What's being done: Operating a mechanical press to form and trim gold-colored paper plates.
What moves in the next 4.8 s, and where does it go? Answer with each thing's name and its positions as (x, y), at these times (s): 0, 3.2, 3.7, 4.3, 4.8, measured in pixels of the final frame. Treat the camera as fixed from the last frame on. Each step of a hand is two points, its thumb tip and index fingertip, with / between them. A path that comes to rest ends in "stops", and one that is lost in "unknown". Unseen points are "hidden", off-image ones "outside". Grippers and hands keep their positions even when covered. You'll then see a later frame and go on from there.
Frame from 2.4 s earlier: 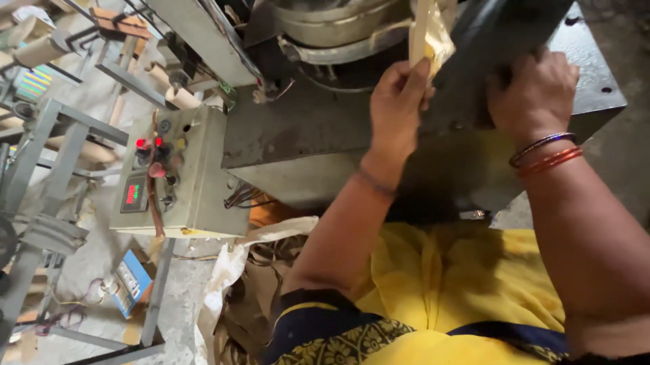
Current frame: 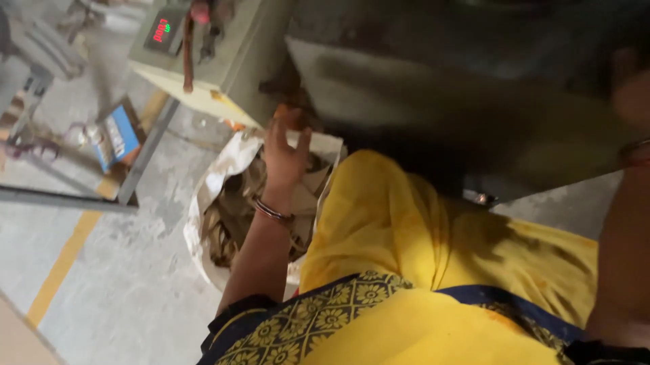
gold foil paper sheet: hidden hidden (419, 49) outside outside
left hand: (307, 132)/(295, 113) (293, 231)/(292, 217) (293, 215)/(296, 200) outside outside

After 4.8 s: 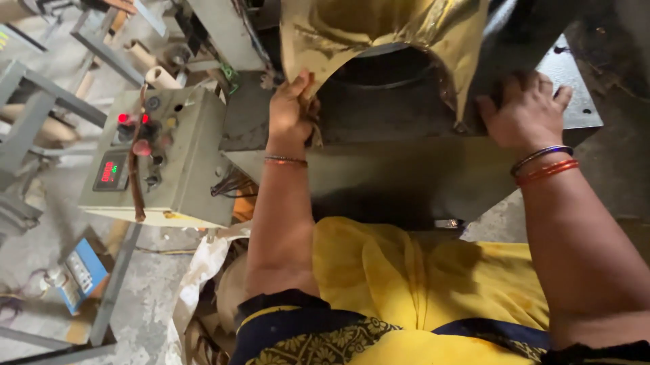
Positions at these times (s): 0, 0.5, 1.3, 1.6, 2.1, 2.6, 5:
gold foil paper sheet: (384, 25) (380, 40) (357, 40) (342, 44) (353, 55) (437, 58) hidden
left hand: (303, 72)/(306, 73) (299, 74)/(306, 80) (310, 64)/(317, 73) (308, 60)/(318, 67) (325, 85)/(326, 89) (454, 68)/(428, 70) (299, 268)/(291, 258)
right hand: (480, 98)/(506, 77) (482, 106)/(509, 83) (482, 102)/(507, 82) (481, 104)/(506, 83) (489, 102)/(515, 80) (489, 109)/(515, 86) unknown

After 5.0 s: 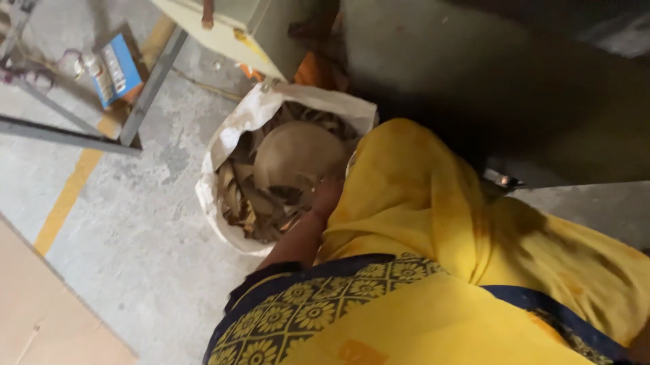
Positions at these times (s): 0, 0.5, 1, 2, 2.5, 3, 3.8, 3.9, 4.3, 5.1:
gold paper plate: hidden hidden outside (416, 63) outside outside stops
left hand: (348, 180)/(341, 167) (348, 172)/(342, 171) (348, 182)/(345, 176) (330, 103)/(342, 94) (263, 14)/(281, 1) outside outside outside outside outside

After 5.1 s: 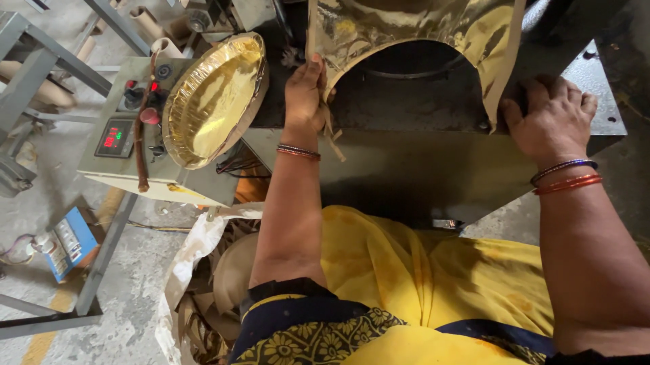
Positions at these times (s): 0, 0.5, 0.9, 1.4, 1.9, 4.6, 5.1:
gold foil paper sheet: (414, 22) (416, 26) (413, 22) (414, 22) (416, 25) (263, 235) (229, 272)
left hand: (315, 55)/(324, 62) (318, 55)/(325, 63) (317, 53)/(326, 61) (336, 41)/(343, 55) (349, 56)/(351, 61) (272, 266)/(256, 241) (268, 260)/(258, 240)
right hand: (506, 103)/(529, 84) (507, 103)/(537, 83) (512, 106)/(540, 88) (513, 110)/(538, 90) (517, 109)/(546, 90) unknown

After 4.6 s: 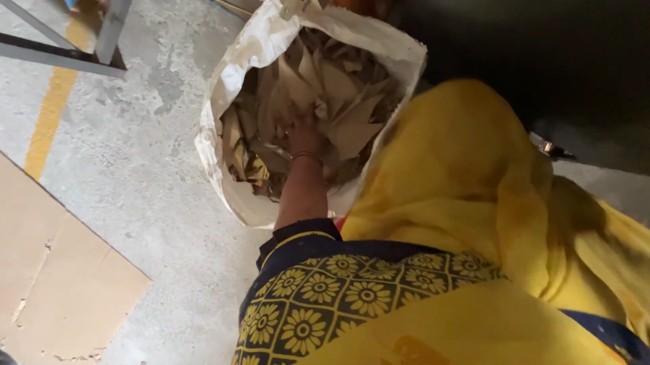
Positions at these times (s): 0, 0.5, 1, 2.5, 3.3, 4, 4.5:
gold foil paper sheet: (320, 96) (383, 137) stops
gold paper plate: hidden hidden hidden outside outside (617, 272) (614, 271)
left hand: (321, 136)/(311, 101) (318, 127)/(312, 101) (364, 97)/(350, 48) outside (604, 270)/(630, 289) (610, 269)/(617, 253) (586, 270)/(601, 262)

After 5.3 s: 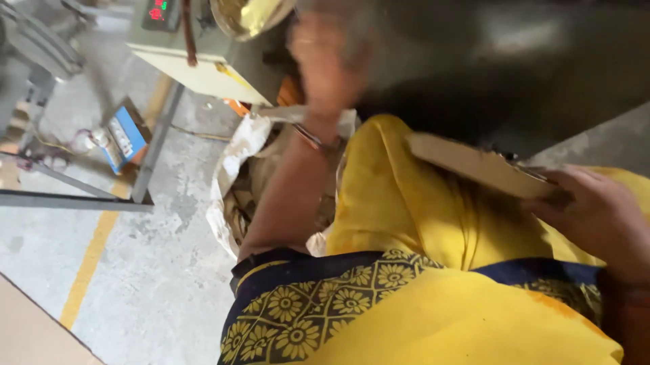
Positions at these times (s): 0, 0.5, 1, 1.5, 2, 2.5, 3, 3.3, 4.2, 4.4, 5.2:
gold paper plate: (252, 14) (321, 36) (498, 208) (478, 217) (498, 211) (498, 218) (500, 208) (504, 206) (502, 205) (501, 205) (499, 196)
gold paper plate: (485, 167) (523, 151) (584, 124) (509, 195) (528, 192) (531, 191) (537, 191) (551, 193) (545, 193) (543, 193) (535, 183)
left hand: (370, 41)/(341, 17) (307, 117)/(298, 117) (425, 195)/(443, 195) (460, 212)/(467, 143) (489, 223)/(491, 183) (502, 219)/(514, 208) (515, 214)/(513, 202) (511, 209)/(510, 202) (510, 211)/(516, 201) (510, 208)/(517, 199) (504, 198)/(511, 190)

